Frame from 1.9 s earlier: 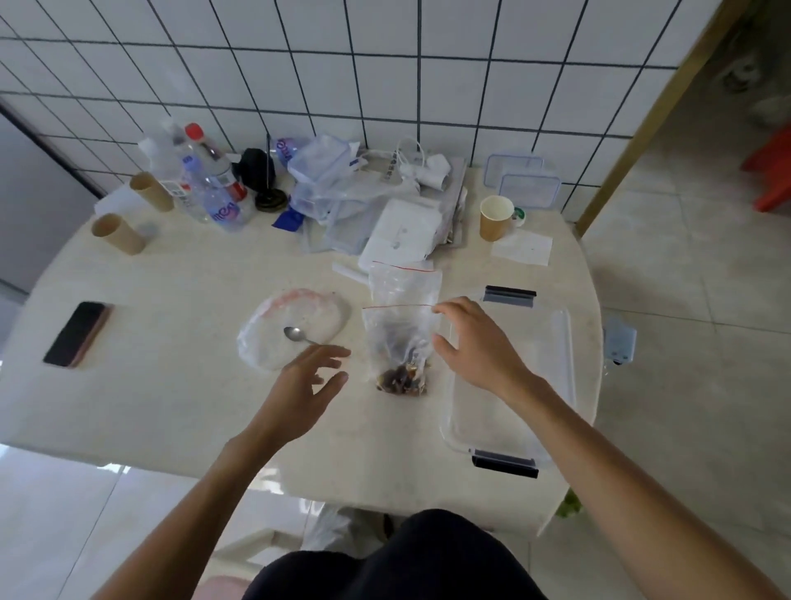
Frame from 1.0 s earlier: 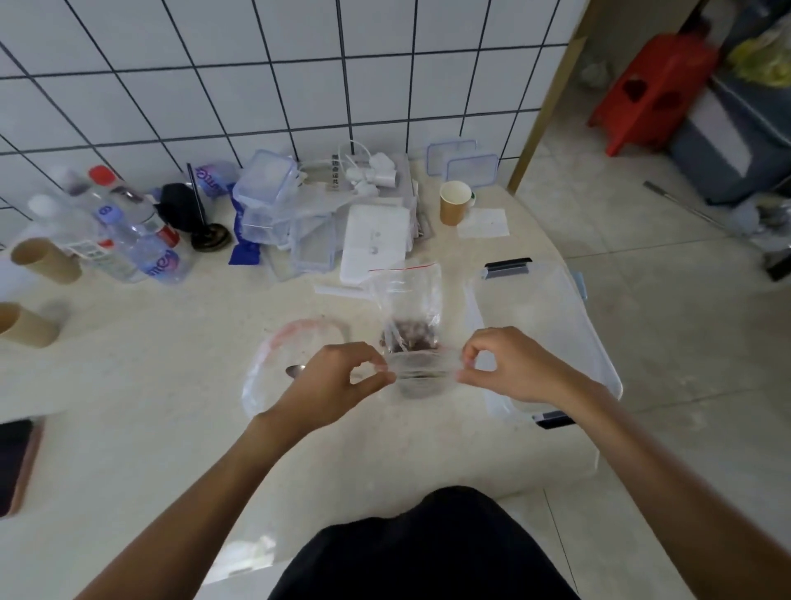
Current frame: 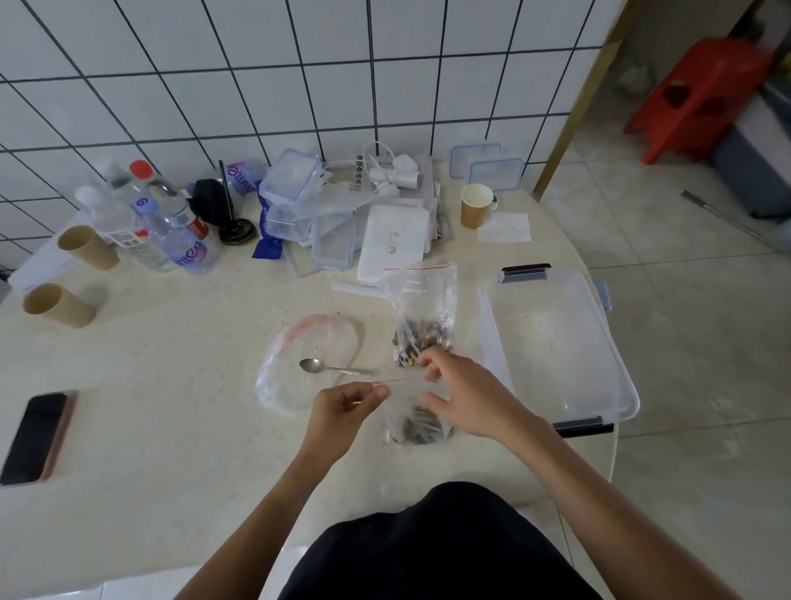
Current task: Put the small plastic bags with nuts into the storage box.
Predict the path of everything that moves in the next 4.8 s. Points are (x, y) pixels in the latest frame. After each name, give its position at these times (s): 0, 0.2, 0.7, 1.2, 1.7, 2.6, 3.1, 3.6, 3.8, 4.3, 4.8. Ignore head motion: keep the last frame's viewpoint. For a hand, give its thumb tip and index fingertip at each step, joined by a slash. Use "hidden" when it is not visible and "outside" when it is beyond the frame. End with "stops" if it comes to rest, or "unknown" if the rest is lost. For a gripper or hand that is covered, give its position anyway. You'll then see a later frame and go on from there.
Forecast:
small zip bag of nuts: (421, 313) (421, 313) (421, 313) (421, 313) (421, 313) (421, 313) (421, 313) (422, 315) (423, 315) (420, 350) (413, 363)
left hand: (385, 389)/(388, 392) (390, 392)/(396, 390) (386, 394)/(390, 391) (388, 392)/(392, 394) (388, 397)/(390, 401) (377, 396)/(377, 407) (373, 392)/(376, 386) (393, 298)/(379, 293) (397, 289)/(392, 290) (392, 336)/(393, 338) (385, 344)/(386, 345)
right hand: (423, 393)/(420, 370) (390, 395)/(401, 393) (390, 391)/(390, 393) (392, 390)/(394, 395) (393, 394)/(394, 397) (448, 395)/(456, 400) (453, 395)/(471, 394) (438, 279)/(458, 271) (435, 279)/(466, 271) (443, 342)/(447, 339) (402, 345)/(406, 347)

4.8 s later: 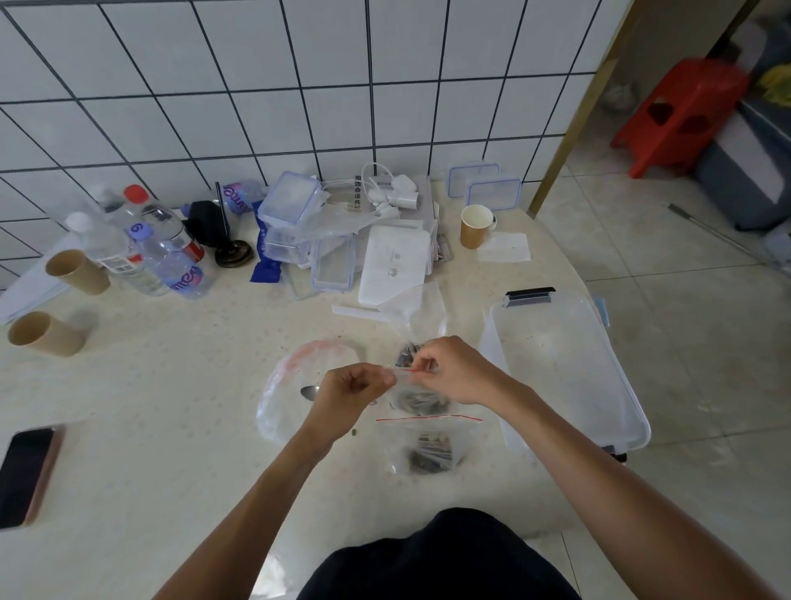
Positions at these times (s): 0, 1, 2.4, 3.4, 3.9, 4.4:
small zip bag of nuts: (420, 395) (418, 397) (415, 382) stops
small zip bag of nuts: (418, 322) (418, 322) (418, 322) (418, 319) (403, 328) (399, 330)
left hand: (393, 377)/(393, 377) (388, 372)/(393, 379) (354, 353)/(365, 354) (394, 297)/(396, 308) (385, 324)/(384, 323) (383, 317)/(384, 319)
right hand: (409, 377)/(414, 379) (394, 371)/(397, 374) (466, 340)/(460, 356) (425, 301)/(430, 301) (405, 317)/(407, 320) (389, 314)/(391, 316)

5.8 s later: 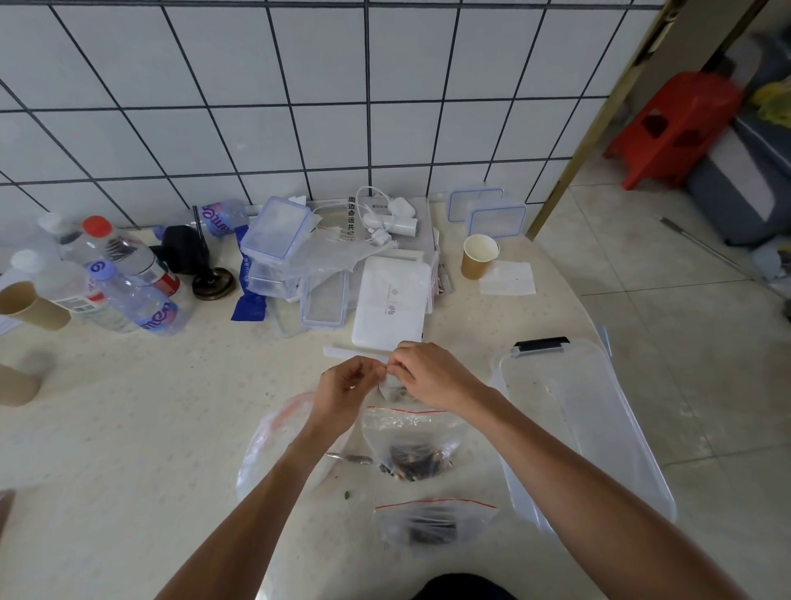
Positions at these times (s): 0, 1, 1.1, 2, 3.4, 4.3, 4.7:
small zip bag of nuts: (434, 522) (434, 522) (434, 522) (434, 522) (577, 453) (562, 458) (563, 454)
small zip bag of nuts: (399, 391) (413, 392) (414, 393) (422, 433) hidden hidden hidden
left hand: (380, 370)/(383, 378) (372, 382)/(370, 393) (371, 387)/(373, 395) (384, 413)/(381, 425) (531, 369)/(551, 370) (551, 401)/(541, 380) (553, 351)/(534, 336)
right hand: (390, 361)/(395, 370) (444, 381)/(472, 397) (445, 382)/(467, 399) (471, 415)/(451, 432) (669, 384)/(672, 388) (589, 414)/(589, 399) (632, 509)/(651, 510)

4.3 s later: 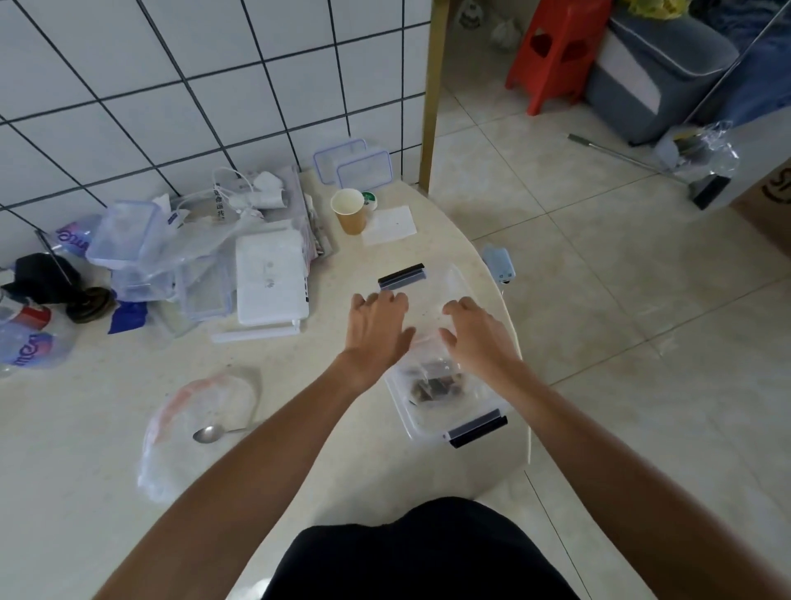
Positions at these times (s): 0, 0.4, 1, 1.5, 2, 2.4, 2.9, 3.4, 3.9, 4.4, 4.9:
small zip bag of nuts: (433, 371) (433, 367) (422, 484) outside outside outside outside outside outside hidden hidden
clear storage box with black latches: (445, 356) (442, 353) (421, 478) outside outside outside outside outside outside hidden hidden
left hand: (412, 323)/(401, 307) (409, 278)/(398, 270) (350, 405)/(343, 398) (528, 519)/(514, 496) outside/(773, 535) outside outside outside outside unknown
right hand: (445, 325)/(447, 313) (488, 396)/(513, 393) (502, 528)/(508, 527) outside outside outside outside outside outside unknown

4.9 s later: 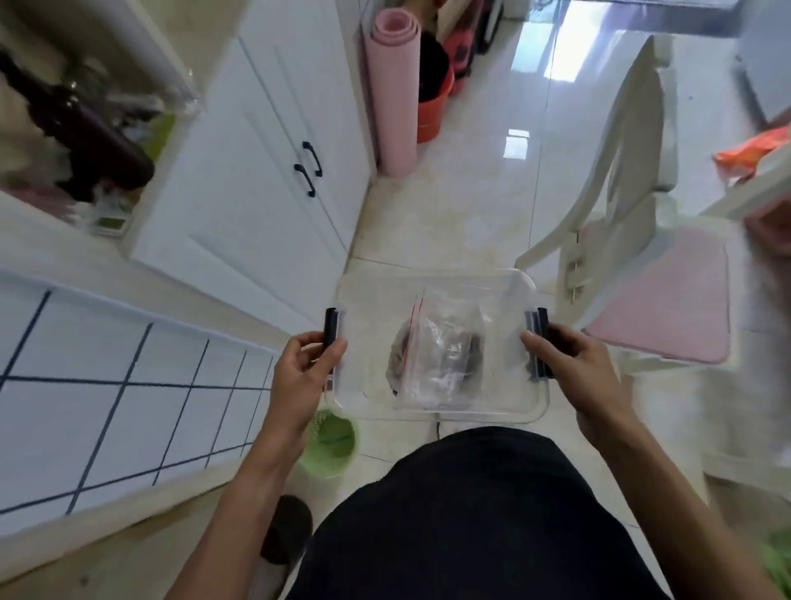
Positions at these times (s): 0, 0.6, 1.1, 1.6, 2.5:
small zip bag of nuts: (441, 351) (478, 106) outside outside outside
clear storage box with black latches: (436, 346) (471, 103) outside outside outside
left hand: (346, 339)/(328, 334) (392, 90)/(379, 108) outside outside outside
right hand: (524, 335)/(524, 322) (547, 91)/(545, 88) outside outside outside

